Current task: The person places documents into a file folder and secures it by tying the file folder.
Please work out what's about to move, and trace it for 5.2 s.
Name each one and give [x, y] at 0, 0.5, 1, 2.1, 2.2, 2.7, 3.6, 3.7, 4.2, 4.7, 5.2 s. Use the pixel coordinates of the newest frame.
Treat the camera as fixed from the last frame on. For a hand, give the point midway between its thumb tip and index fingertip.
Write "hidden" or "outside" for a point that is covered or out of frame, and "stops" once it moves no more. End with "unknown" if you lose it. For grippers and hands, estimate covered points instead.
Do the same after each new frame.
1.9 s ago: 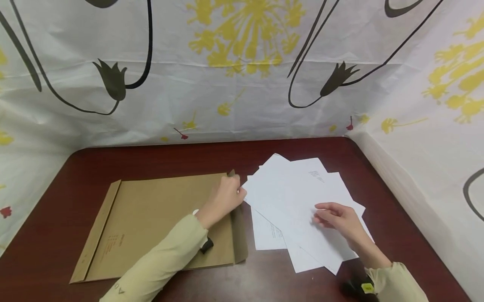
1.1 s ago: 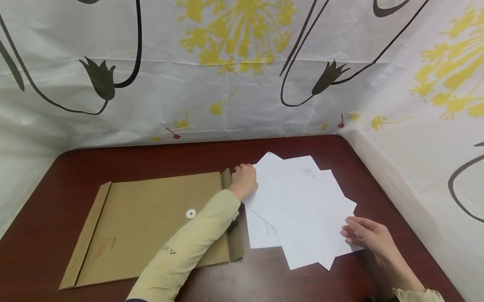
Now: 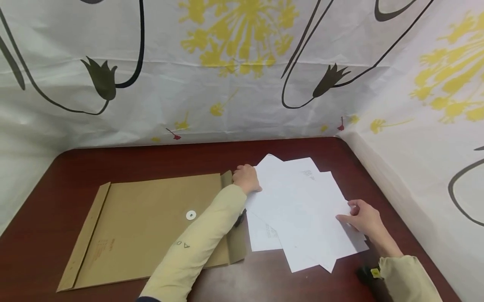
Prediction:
stapled white printed document: [299, 206] [299, 207] [300, 206] [301, 198] [299, 199] [289, 201] [263, 197] [263, 197] [262, 182] [262, 178] [261, 159]
left hand: [258, 181] [258, 180] [259, 178] [265, 167] [264, 167] [251, 168] [221, 165] [220, 165] [215, 154] [216, 153] [217, 148]
right hand: [349, 213] [348, 213] [347, 211] [356, 198] [357, 198] [350, 196] [325, 186] [325, 185] [328, 173] [331, 171] [333, 161]

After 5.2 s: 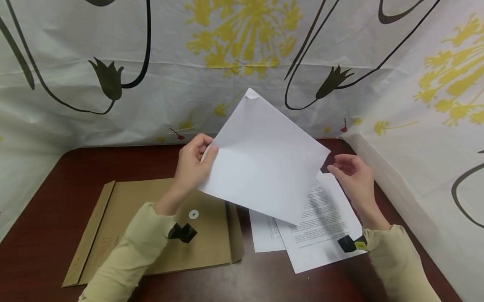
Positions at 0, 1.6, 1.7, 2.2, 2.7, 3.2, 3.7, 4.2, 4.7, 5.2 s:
stapled white printed document: [265, 159] [291, 177] [288, 180] [269, 179] [255, 180] [254, 182] [271, 170] [264, 176] [252, 189] [253, 193]
left hand: [221, 147] [256, 192] [249, 187] [230, 178] [220, 174] [219, 172] [225, 186] [222, 191] [207, 188] [203, 187]
right hand: [336, 162] [315, 162] [314, 164] [302, 175] [289, 185] [287, 187] [300, 181] [289, 193] [304, 192] [318, 198]

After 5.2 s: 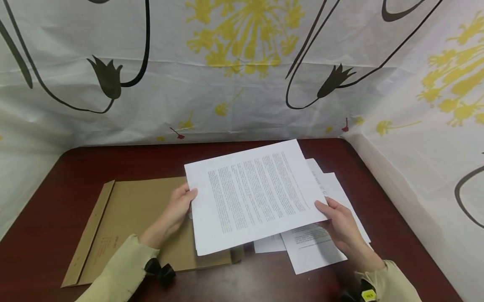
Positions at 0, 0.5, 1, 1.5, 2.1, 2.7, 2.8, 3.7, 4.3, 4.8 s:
stapled white printed document: [253, 193] [273, 191] [292, 192] [293, 192] [283, 192] [274, 192] [272, 191] [272, 186] [261, 193] [242, 205]
left hand: [203, 187] [215, 194] [224, 216] [227, 223] [224, 221] [215, 213] stops
right hand: [319, 198] [343, 196] [363, 197] [366, 199] [351, 191] [340, 197] [339, 199] [335, 187] [321, 195] [300, 222]

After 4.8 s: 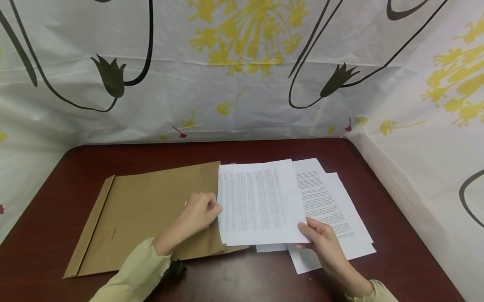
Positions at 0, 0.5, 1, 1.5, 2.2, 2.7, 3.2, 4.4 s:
brown paper file folder: [157, 216] [156, 217] [158, 217] [160, 216] [161, 216] [163, 216] [163, 216] [166, 207]
stapled white printed document: [244, 204] [241, 204] [228, 208] [234, 207] [232, 203] [231, 203] [230, 203] [232, 207]
right hand: [302, 221] [299, 225] [277, 227] [261, 232] [246, 231] [240, 231] [235, 232] [232, 242]

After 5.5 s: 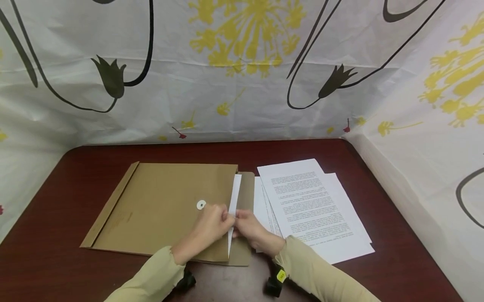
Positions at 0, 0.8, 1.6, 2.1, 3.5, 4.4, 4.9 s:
left hand: [229, 221] [229, 222] [230, 224] [257, 209] [282, 220] [286, 219] [280, 213]
right hand: [228, 220] [223, 224] [267, 220] [327, 209] [350, 211] [351, 203] [352, 200]

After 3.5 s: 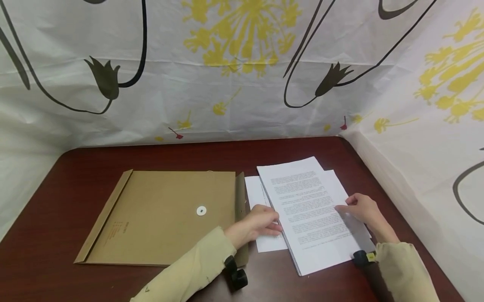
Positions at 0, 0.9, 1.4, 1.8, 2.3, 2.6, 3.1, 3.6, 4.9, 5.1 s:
stapled white printed document: [312, 211] [314, 206] [313, 200] [303, 197] [280, 198] [270, 194] [247, 171] [245, 168] [260, 184] [258, 191]
left hand: [283, 219] [287, 218] [281, 211] [268, 208] [247, 212] [239, 207] [231, 196] [243, 201] [207, 192] [208, 195]
right hand: [349, 207] [350, 199] [352, 197] [341, 195] [319, 193] [314, 195] [296, 212] [292, 204] [318, 198] [317, 199]

